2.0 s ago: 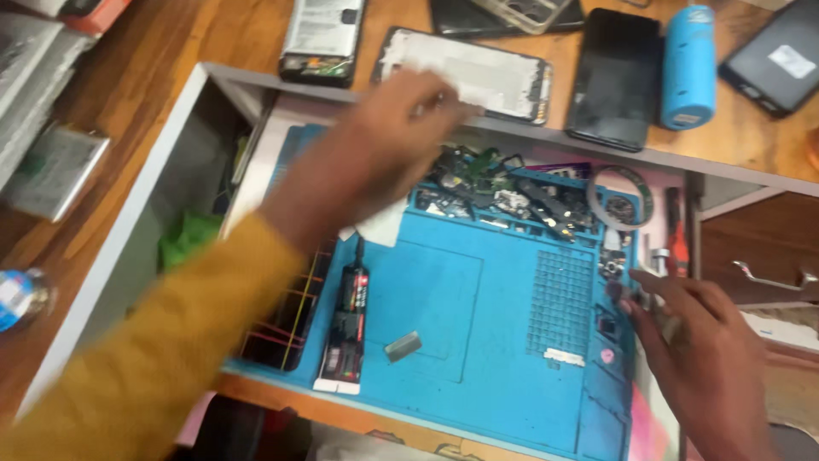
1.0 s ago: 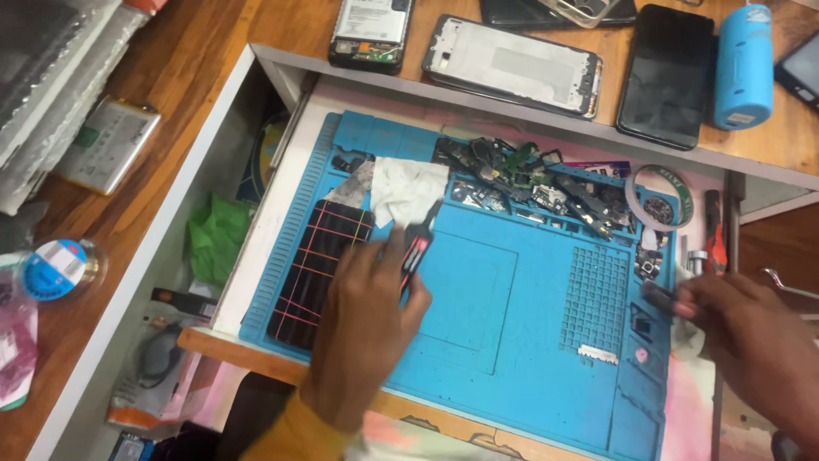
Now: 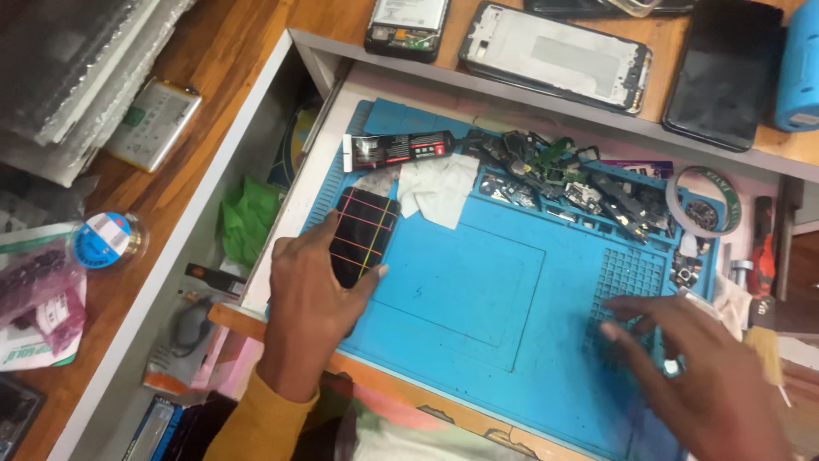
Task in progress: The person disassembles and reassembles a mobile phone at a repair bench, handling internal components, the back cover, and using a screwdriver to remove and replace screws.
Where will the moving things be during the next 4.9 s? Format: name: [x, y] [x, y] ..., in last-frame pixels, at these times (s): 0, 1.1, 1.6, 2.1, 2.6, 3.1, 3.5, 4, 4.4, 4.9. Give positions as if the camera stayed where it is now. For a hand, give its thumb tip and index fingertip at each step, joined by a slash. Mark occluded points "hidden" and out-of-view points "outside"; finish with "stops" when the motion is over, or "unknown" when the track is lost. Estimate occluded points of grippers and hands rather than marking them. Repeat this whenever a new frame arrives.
opened smartphone with exposed battery: [358, 238] [350, 263] [327, 248] [351, 260] [592, 318] [594, 343] [595, 346] [591, 361] [595, 373] [610, 395]
bunch of colored rubber bands: [363, 233] [353, 257] [325, 247] [350, 257] [601, 308] [599, 320] [598, 327] [591, 338] [593, 356] [603, 384]
left hand: [376, 270]/[333, 214] [385, 291]/[361, 225] [344, 250]/[346, 206] [340, 233]/[350, 196] [504, 278]/[566, 271] [536, 311]/[564, 260] [527, 314]/[565, 262] [551, 325]/[570, 269] [560, 332]/[588, 283] [571, 351]/[617, 329]
right hand: [606, 337]/[615, 306] [406, 342]/[404, 262] [407, 341]/[409, 259] [484, 350]/[477, 272] [615, 322]/[627, 284] [590, 317]/[597, 296] [584, 322]/[591, 304] [581, 320]/[596, 302] [605, 352]/[600, 348] [670, 321]/[652, 350]

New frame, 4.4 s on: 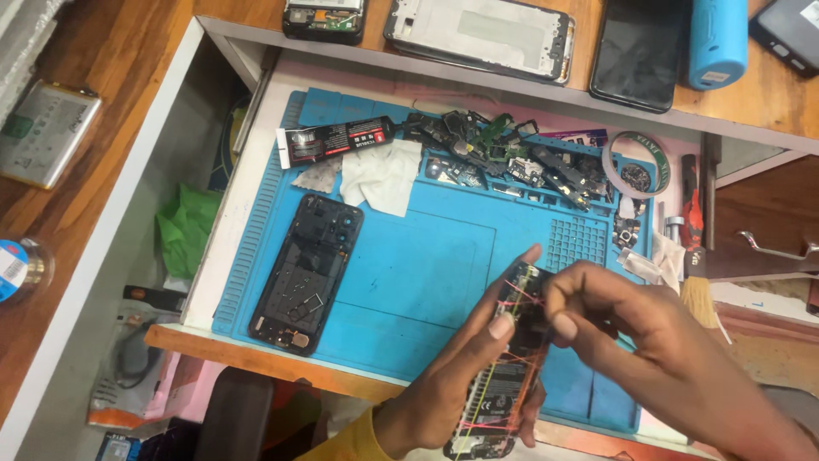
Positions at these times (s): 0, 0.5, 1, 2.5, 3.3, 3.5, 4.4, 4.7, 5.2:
opened smartphone with exposed battery: [503, 365] [524, 383] [494, 349] [555, 402] [470, 348] [446, 312] [452, 323] stops
bunch of colored rubber bands: [509, 343] [533, 366] [510, 335] [601, 373] [699, 268] [527, 334] [490, 350] [474, 342] [470, 345]
left hand: [502, 313]/[532, 258] [516, 331]/[563, 300] [453, 286]/[510, 250] [538, 369]/[602, 350] [440, 265]/[524, 251] [403, 254]/[495, 257] [416, 277]/[462, 263] [427, 269]/[470, 255] [423, 274]/[458, 247]
right hand: [554, 325]/[550, 322] [616, 285]/[603, 315] [545, 319]/[553, 298] [694, 320]/[686, 352] [662, 289]/[657, 271] [496, 373]/[508, 343] [474, 387]/[484, 363] [476, 386]/[478, 359] [477, 392]/[477, 365]

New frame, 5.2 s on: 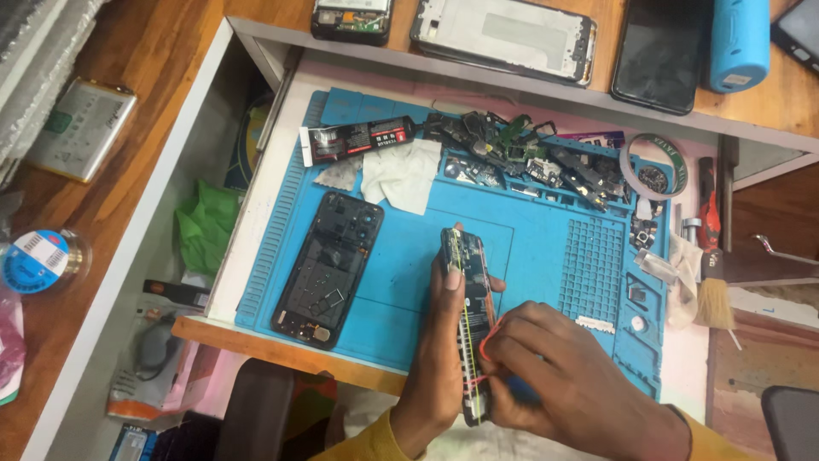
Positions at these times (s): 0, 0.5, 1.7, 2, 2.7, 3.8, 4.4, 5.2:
opened smartphone with exposed battery: [471, 325] [432, 293] [485, 306] [430, 306] [536, 348] [482, 333] [467, 329] [467, 330]
bunch of colored rubber bands: [489, 342] hidden [579, 417] [579, 387] [577, 320] [633, 269] [452, 197] hidden
left hand: [444, 272]/[476, 246] [387, 257]/[430, 220] [506, 351]/[479, 230] [381, 290]/[414, 219] [555, 421]/[536, 294] [443, 291]/[488, 225] [414, 268]/[483, 228] [427, 290]/[475, 226]
right hand: [495, 389]/[496, 362] outside [599, 417]/[595, 444] unknown

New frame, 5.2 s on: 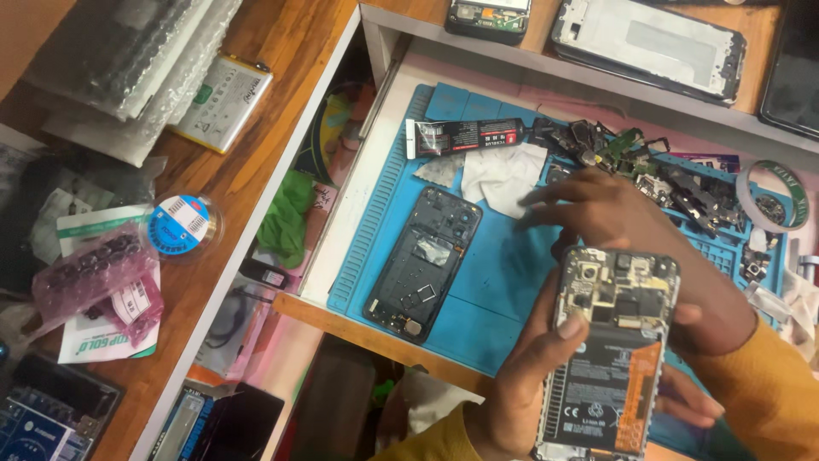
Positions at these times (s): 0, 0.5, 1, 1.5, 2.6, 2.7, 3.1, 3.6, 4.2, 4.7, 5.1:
opened smartphone with exposed battery: [609, 359] [614, 365] [622, 371] [632, 377] [635, 380] [636, 382] [638, 384] [668, 402] [664, 400] [669, 405] [571, 346]
black phone mid-frame: [422, 265] [422, 265] [421, 269] [424, 268] [433, 258] [432, 259] [435, 264] [426, 276] [391, 319] [624, 162] [746, 283]
left hand: [575, 311]/[612, 248] [594, 342]/[622, 262] [588, 342]/[631, 268] [604, 354]/[644, 290] [620, 362]/[649, 291] [622, 357]/[653, 291] [622, 365]/[659, 296] [646, 420]/[689, 332] [644, 420]/[684, 337] [631, 404]/[666, 329] [504, 300]/[551, 232]
right hand: [542, 269]/[531, 231] [542, 238]/[522, 208] [479, 262]/[456, 247] [493, 261]/[458, 236] [501, 259]/[438, 254] [499, 263]/[437, 253] [479, 248]/[478, 167] [431, 344]/[417, 297] [436, 333]/[401, 305] [671, 214]/[627, 144] [690, 316]/[720, 238]

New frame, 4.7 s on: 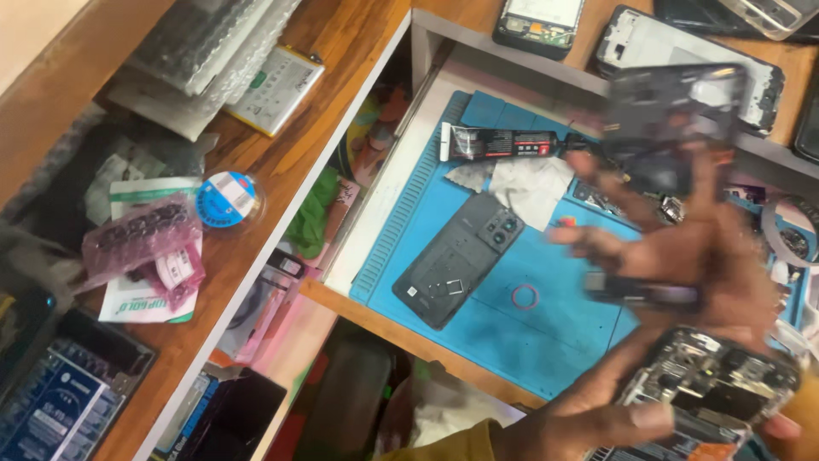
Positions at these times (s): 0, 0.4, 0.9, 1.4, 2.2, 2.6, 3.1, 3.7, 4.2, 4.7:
opened smartphone with exposed battery: [697, 410] [600, 347] [603, 343] [600, 345] [600, 350] [601, 350] [595, 350] [619, 334] [640, 333] [634, 343]
black phone mid-frame: [665, 173] [772, 307] [607, 334] [664, 327] [658, 312] [671, 309] [653, 309] [707, 311] [733, 321] [764, 331]
left hand: [662, 403]/[696, 340] [538, 296]/[585, 237] [546, 300]/[581, 247] [551, 305]/[583, 252] [560, 302]/[591, 252] [573, 310]/[596, 258] [571, 312]/[584, 262] [616, 351]/[621, 285] [651, 383]/[654, 299] [678, 436]/[688, 346]
right hand: [706, 228]/[664, 160] [714, 336]/[749, 262] [564, 372]/[649, 301] [624, 363]/[655, 306] [615, 365]/[593, 324] [626, 361]/[605, 326] [615, 361]/[594, 323] [638, 342]/[645, 335] [649, 364]/[668, 356] [671, 392]/[701, 385]

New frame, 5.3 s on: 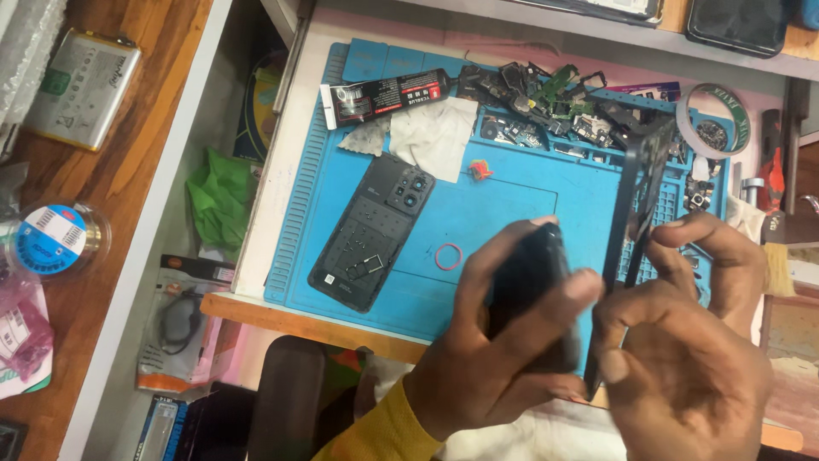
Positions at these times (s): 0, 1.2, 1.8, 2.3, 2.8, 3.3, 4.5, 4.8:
opened smartphone with exposed battery: [535, 301] [532, 294] [519, 291] [520, 327] [529, 330] [513, 313] [502, 284] [528, 277]
black phone mid-frame: [633, 243] [666, 216] [657, 218] [765, 284] [790, 269] [696, 259] [552, 296] [577, 302]
left hand: [588, 400]/[583, 291] [578, 395]/[574, 293] [533, 386]/[537, 254] [470, 273]/[529, 211] [487, 276]/[538, 232] [463, 260]/[514, 216] [486, 258]/[430, 184] [530, 281]/[459, 182]
right hand: [602, 345]/[600, 325] [563, 354]/[600, 337] [621, 334]/[633, 332] [783, 308]/[786, 278] [786, 305]/[786, 274] [648, 282]/[710, 226] [576, 338]/[567, 260] [611, 311]/[543, 267]

